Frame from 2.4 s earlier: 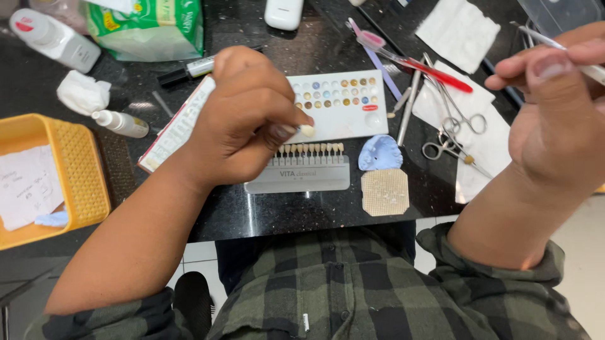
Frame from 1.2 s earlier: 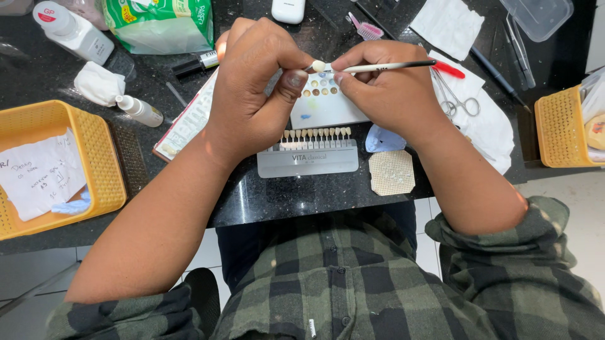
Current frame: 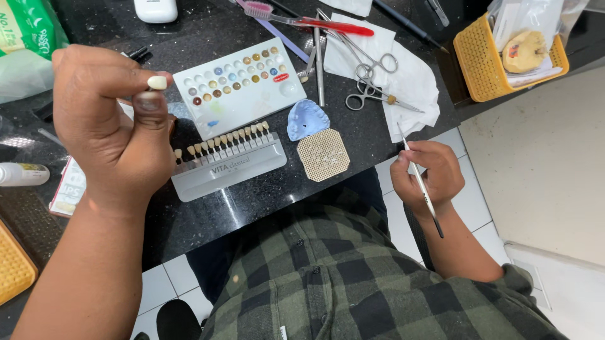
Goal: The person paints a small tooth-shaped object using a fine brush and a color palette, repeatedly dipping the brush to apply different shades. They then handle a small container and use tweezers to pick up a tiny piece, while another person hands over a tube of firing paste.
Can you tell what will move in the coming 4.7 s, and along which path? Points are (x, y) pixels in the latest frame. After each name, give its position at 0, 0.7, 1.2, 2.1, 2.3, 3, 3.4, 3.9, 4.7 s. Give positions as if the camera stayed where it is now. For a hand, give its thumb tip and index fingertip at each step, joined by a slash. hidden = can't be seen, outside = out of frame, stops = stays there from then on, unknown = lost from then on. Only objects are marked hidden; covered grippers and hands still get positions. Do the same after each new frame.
small ceramic tooth crown: (157, 83) (160, 90) (174, 86) (182, 88) (181, 89) (182, 86) (209, 101) (221, 107) (229, 113)
curved metal locking tweezers: hidden hidden hidden hidden hidden hidden hidden (117, 31) (133, 38)
fine white-handled paintbrush: (421, 184) (419, 192) (369, 49) (345, 21) (341, 25) (341, 22) (360, 10) (316, 13) (326, 90)
left hand: (163, 84)/(156, 94) (169, 86)/(159, 98) (180, 83)/(169, 87) (179, 86)/(175, 91) (178, 85)/(174, 89) (177, 83)/(173, 89) (199, 98)/(198, 99) (197, 101)/(208, 97) (199, 104)/(212, 99)
right hand: (404, 154)/(411, 155) (407, 160)/(408, 163) (314, 31)/(318, 19) (294, 40)/(298, 36) (290, 43)/(294, 39) (292, 43)/(295, 40) (313, 31)/(318, 20) (257, 52)/(259, 26) (268, 116)/(265, 84)

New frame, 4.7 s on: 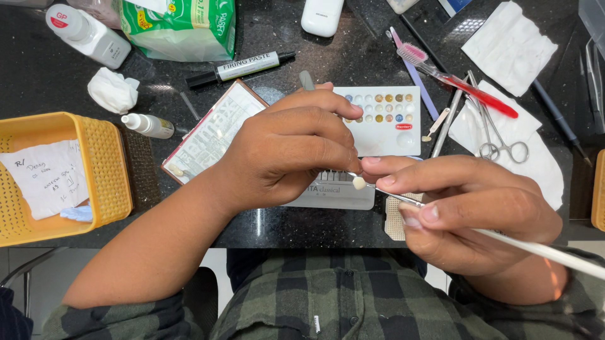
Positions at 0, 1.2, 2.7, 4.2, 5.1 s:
fine white-handled paintbrush: (492, 234) (489, 247) stops
left hand: (333, 157)/(353, 168) (331, 161)/(354, 174) (335, 164)/(359, 177) stops
right hand: (402, 211)/(426, 196) (393, 217)/(419, 203) (406, 223)/(428, 202) (410, 218)/(431, 198) (403, 216)/(427, 200)

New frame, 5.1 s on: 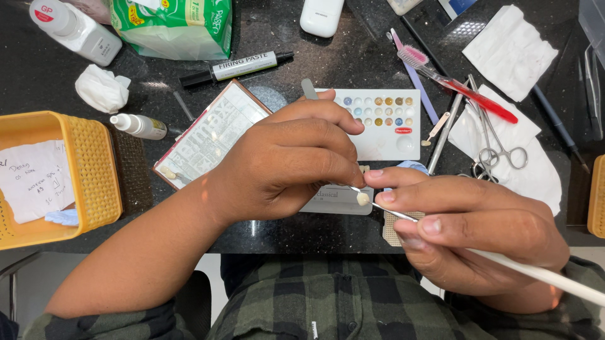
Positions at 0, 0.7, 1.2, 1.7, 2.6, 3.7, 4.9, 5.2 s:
small ceramic tooth crown: (363, 198) (364, 200) (363, 201) (363, 202) (364, 201) (352, 213) (340, 291) (341, 289)
curved metal locking tweezers: (310, 92) (312, 92) (311, 93) (312, 93) (312, 93) hidden (340, 329) (338, 326)
fine white-handled paintbrush: (496, 257) (498, 261) (498, 255) (499, 256) (502, 258) outside (499, 223) (499, 223)
left hand: (334, 171)/(356, 184) (340, 171)/(360, 182) (338, 174)/(358, 184) (335, 175)/(358, 185) (333, 174)/(358, 186) (355, 206)/(362, 225) (348, 316)/(348, 307) (343, 312)/(338, 307)
right hand: (404, 227)/(430, 210) (408, 229)/(428, 213) (416, 231)/(434, 210) (413, 230)/(431, 210) (405, 226)/(429, 212) (575, 166)/(582, 173) outside/(363, 323) outside/(351, 315)

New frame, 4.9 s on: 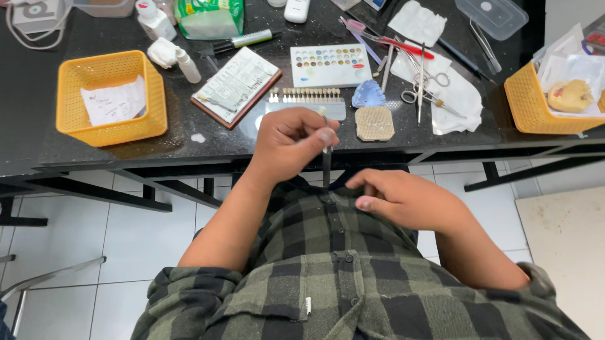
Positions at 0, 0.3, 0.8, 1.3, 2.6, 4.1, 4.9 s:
small ceramic tooth crown: (321, 110) (323, 118) (267, 83) hidden (360, 111) (351, 119) (348, 105)
curved metal locking tweezers: (327, 151) (327, 156) (283, 121) (275, 97) (354, 132) (346, 140) (346, 122)
small clear plastic container: (346, 3) (346, 3) (346, 3) outside (385, 171) (373, 173) (370, 159)
left hand: (330, 132)/(330, 131) (327, 137)/(324, 140) (276, 99)/(277, 100) (254, 77)/(275, 73) (369, 146)/(386, 124) (353, 167)/(376, 132) (349, 146)/(370, 123)
right hand: (356, 203)/(351, 189) (348, 212)/(344, 197) (376, 209)/(369, 203) outside (455, 187)/(448, 165) (410, 182)/(395, 171) (404, 154)/(411, 152)

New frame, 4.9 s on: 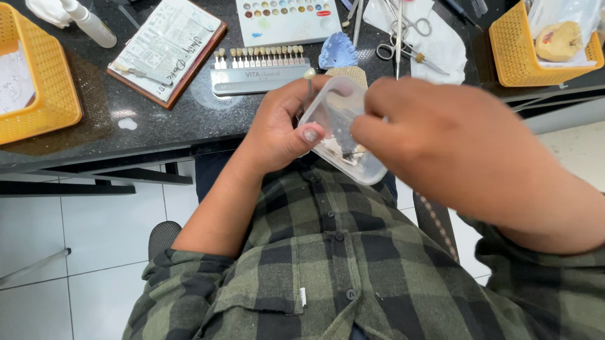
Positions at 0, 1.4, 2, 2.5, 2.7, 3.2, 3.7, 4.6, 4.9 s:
small ceramic tooth crown: (309, 74) (229, 29) stops
curved metal locking tweezers: (308, 96) (238, 53) stops
small clear plastic container: (342, 130) (293, 76) (288, 78) stops
beige honeycomb firing tray: (348, 77) (348, 77) (348, 77) (348, 77) (348, 77) (355, 91) (355, 96) stops
left hand: (313, 133)/(340, 93) (249, 86)/(280, 48) (247, 86)/(279, 47) stops
right hand: (381, 138)/(390, 136) (359, 76)/(359, 73) (362, 80)/(357, 76) (358, 79)/(359, 72) (355, 86)/(357, 66) (359, 118)/(357, 66) (357, 122)/(356, 76) (352, 121)/(363, 85) (351, 120)/(361, 86)

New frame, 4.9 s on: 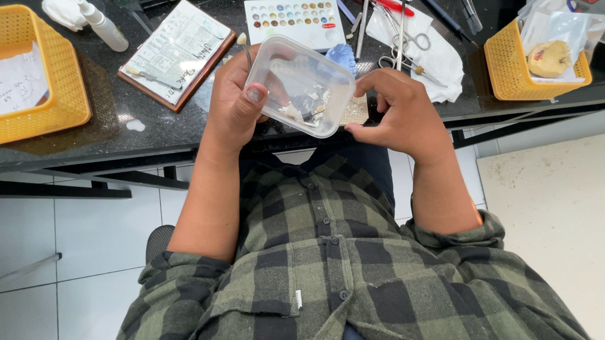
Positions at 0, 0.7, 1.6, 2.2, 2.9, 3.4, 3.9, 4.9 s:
small ceramic tooth crown: (242, 39) (308, 62) outside (223, 16) (234, 14) outside (310, 50) (371, 111)
curved metal locking tweezers: (249, 60) (305, 94) (195, 65) (235, 79) (256, 86) (180, 88) (295, 115) (338, 164)
small clear plastic container: (300, 88) (358, 106) (262, 110) (261, 96) stops
bent-tip metal tweezers: (471, 16) (471, 16) (471, 16) (471, 16) (471, 16) (471, 16) (467, 52) (461, 126)
left hand: (258, 91)/(290, 58) (325, 116)/(332, 72) (195, 72)/(226, 46) (236, 94)/(256, 65) (256, 98)/(265, 91) (176, 102)/(199, 104) (293, 128)/(304, 126) (317, 166)/(346, 182)
right hand: (352, 127)/(362, 96) (352, 149)/(398, 78) (262, 148)/(275, 80) (385, 59)/(394, 32) (449, 59)/(452, 51) outside outside (453, 151)/(429, 111)

